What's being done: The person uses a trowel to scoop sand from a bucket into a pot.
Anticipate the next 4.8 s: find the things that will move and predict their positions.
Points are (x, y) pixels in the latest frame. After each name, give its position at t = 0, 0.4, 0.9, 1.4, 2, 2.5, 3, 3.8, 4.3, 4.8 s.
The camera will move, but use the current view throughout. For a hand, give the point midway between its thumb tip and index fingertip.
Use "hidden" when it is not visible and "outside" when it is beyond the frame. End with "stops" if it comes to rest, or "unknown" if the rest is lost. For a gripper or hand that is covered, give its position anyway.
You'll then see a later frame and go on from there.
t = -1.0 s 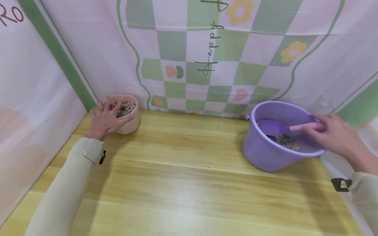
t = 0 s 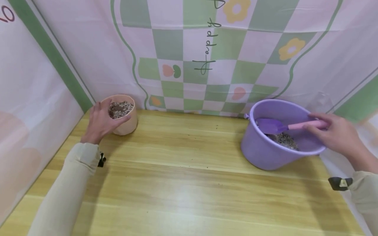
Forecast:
small peach flower pot: (122, 115) (125, 116) (131, 118) (137, 119) (141, 121) (146, 123) (152, 125) (158, 128) (162, 130) (166, 133)
purple plastic bucket: (280, 135) (280, 135) (279, 136) (277, 136) (275, 137) (272, 137) (268, 139) (263, 140) (259, 141) (257, 143)
purple trowel with pink handle: (283, 128) (282, 127) (282, 128) (280, 128) (277, 129) (273, 131) (269, 132) (265, 133) (261, 135) (259, 136)
left hand: (129, 108) (132, 110) (138, 112) (144, 114) (148, 116) (154, 118) (160, 121) (166, 124) (171, 127) (174, 130)
right hand: (314, 120) (314, 121) (314, 122) (310, 122) (308, 123) (303, 125) (298, 126) (294, 129) (290, 130) (289, 132)

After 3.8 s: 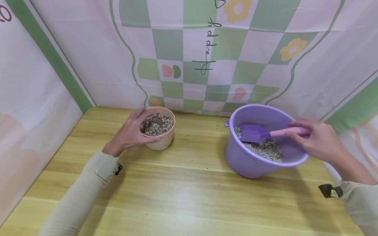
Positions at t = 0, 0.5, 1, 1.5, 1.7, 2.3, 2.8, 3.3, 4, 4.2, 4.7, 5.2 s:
small peach flower pot: (158, 128) (162, 131) (166, 134) (167, 136) (170, 138) (174, 140) (176, 142) (177, 142) (173, 138) stops
purple plastic bucket: (264, 142) (260, 142) (258, 144) stops
purple trowel with pink handle: (265, 134) (261, 136) (259, 137) (257, 138) stops
left hand: (166, 125) (170, 128) (173, 131) (175, 134) (177, 136) (179, 139) (181, 142) (188, 136) (231, 140) (237, 141) (243, 143) (242, 143)
right hand: (295, 130) (291, 131) (289, 133) (288, 134) (287, 134) (285, 135) (285, 135) (285, 133) (280, 134) (277, 137) (277, 140) (274, 140)

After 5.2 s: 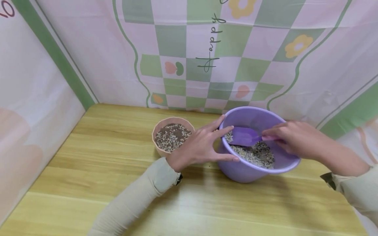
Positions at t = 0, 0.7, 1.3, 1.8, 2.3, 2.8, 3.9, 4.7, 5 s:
purple trowel with pink handle: (257, 138) (258, 137) (269, 140) (275, 144) (281, 151) (279, 154) (272, 153) (267, 152) (267, 152)
right hand: (275, 141) (276, 141) (288, 146) (296, 148) (300, 156) (297, 158) (286, 156) (281, 154) (280, 153)

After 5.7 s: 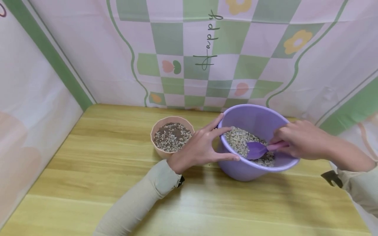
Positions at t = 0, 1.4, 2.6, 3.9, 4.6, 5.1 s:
purple trowel with pink handle: (264, 149) (259, 146) (255, 144) (252, 141) (253, 138) (255, 137)
right hand: (280, 151) (274, 149) (271, 145) (271, 142) stops

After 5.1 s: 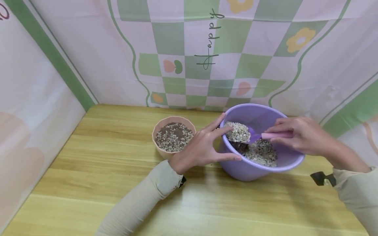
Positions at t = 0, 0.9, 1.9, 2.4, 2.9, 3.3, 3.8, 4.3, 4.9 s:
purple trowel with pink handle: (257, 136) (263, 134) (270, 131) (273, 129) (275, 126) (274, 124) (269, 121) (262, 119) (253, 118)
left hand: (244, 142) (244, 143) (244, 142) (243, 141) (243, 140) (240, 138) (233, 136) (222, 133) (203, 135)
right hand: (276, 140) (283, 137) (292, 135) (295, 133) (297, 130) (297, 128) (289, 125) (285, 124) (275, 122)

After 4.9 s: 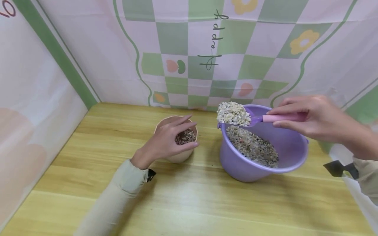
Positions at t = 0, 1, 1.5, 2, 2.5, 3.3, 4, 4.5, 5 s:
small peach flower pot: (179, 140) (176, 137) (176, 136) (174, 137) stops
purple trowel with pink handle: (256, 119) (241, 117) (233, 118) (225, 118) (217, 118) (207, 120) (206, 123) stops
left hand: (205, 135) (183, 136) (181, 139) (180, 138) unknown
right hand: (278, 123) (262, 119) (255, 119) (247, 118) (236, 119) (225, 121) (222, 123) stops

